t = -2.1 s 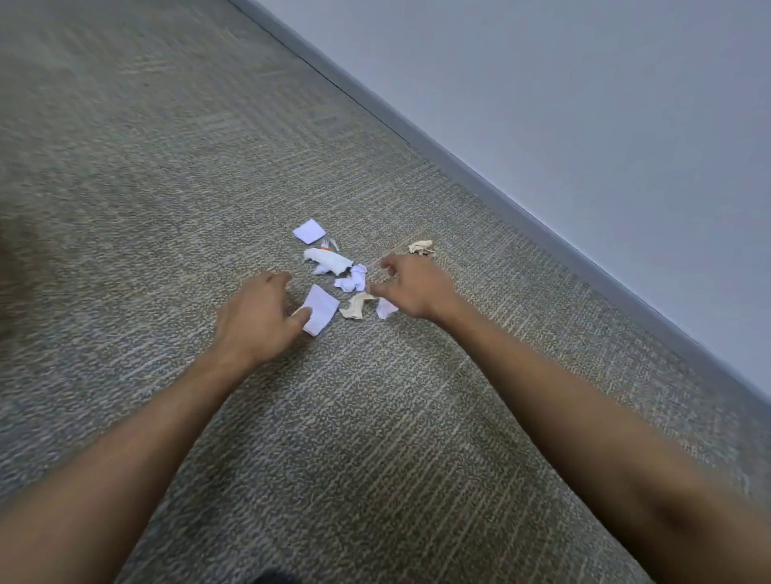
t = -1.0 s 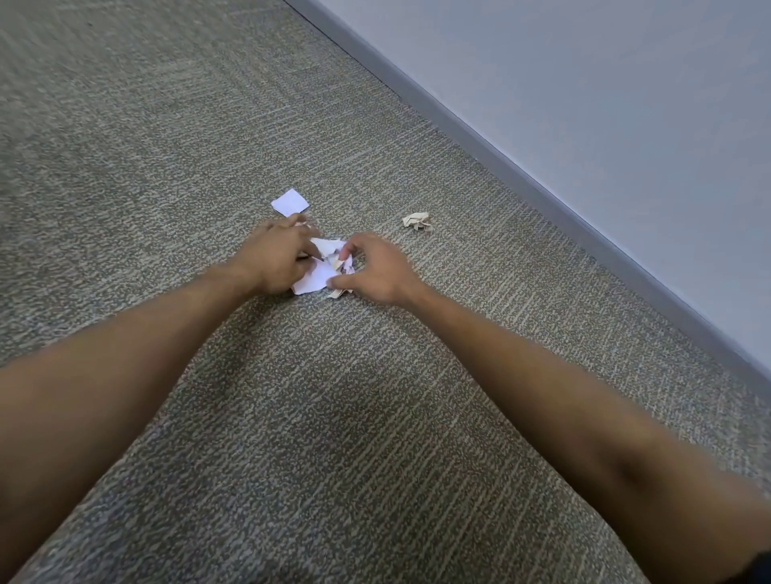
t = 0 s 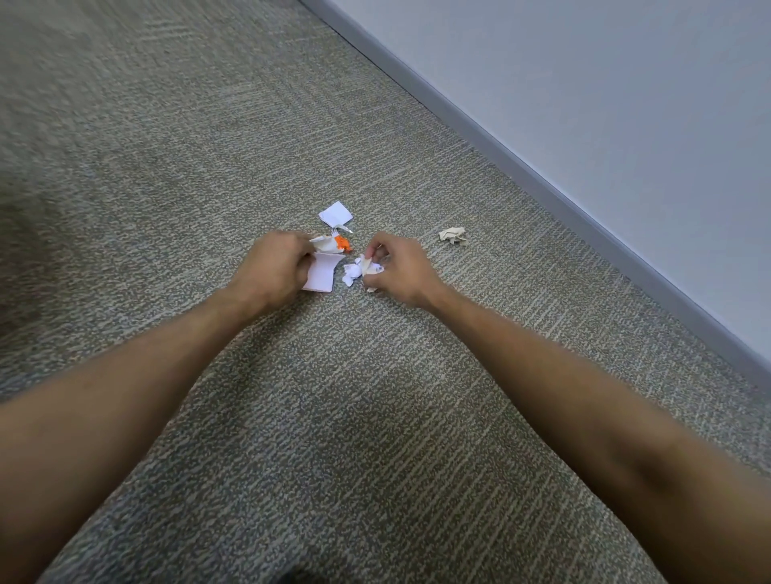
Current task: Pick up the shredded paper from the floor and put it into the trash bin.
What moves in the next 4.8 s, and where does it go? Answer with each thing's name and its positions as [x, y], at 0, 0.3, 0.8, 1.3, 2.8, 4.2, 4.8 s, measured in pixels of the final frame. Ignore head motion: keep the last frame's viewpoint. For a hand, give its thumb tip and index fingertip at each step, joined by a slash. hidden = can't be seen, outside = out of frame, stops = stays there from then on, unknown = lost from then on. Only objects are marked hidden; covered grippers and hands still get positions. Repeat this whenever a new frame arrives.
bunch of large white paper scraps: [322, 265] [286, 233] outside hidden hidden hidden hidden
bunch of beige and white paper scraps: [371, 269] [347, 229] outside hidden hidden hidden hidden
square white paper piece: [335, 214] [335, 214] [335, 214] [335, 214] [335, 214] [321, 207] [244, 153]
crumpled beige paper scrap: [453, 235] [453, 235] hidden hidden [455, 235] [333, 225] [276, 150]
small white paper wad with orange scrap: [351, 275] [351, 275] [351, 275] [351, 275] [351, 275] [295, 234] [220, 195]
left hand: [306, 256]/[304, 266] [266, 224]/[272, 224] outside unknown
right hand: [367, 285]/[368, 262] [340, 240]/[351, 218] [18, 43]/outside unknown

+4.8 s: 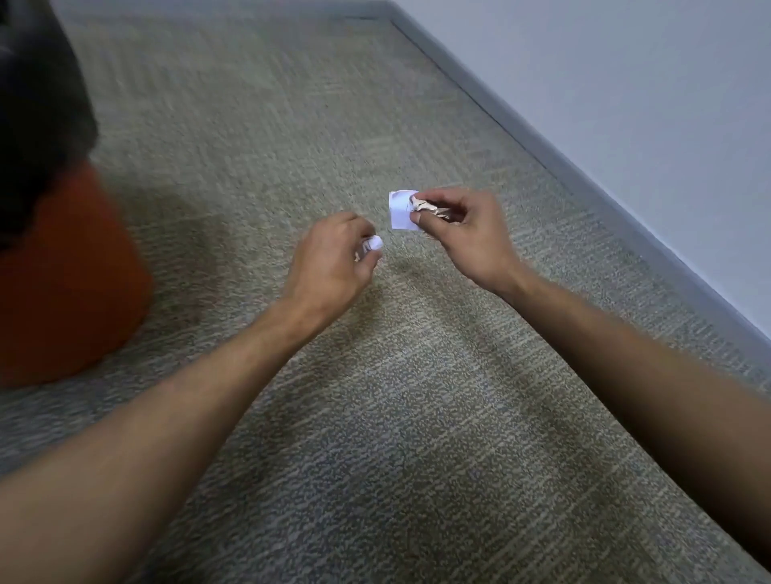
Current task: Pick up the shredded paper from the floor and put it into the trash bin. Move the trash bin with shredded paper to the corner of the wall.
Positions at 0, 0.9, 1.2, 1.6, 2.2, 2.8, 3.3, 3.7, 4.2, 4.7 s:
orange trash bin with black liner: [58, 223] [58, 223] [58, 223] [42, 277] [50, 194] outside outside outside outside outside
crumpled beige paper scrap: [428, 208] outside outside outside outside outside outside outside hidden hidden
left hand: [380, 243]/[373, 236] outside outside outside outside unknown
right hand: [416, 214]/[411, 202] outside outside outside outside unknown

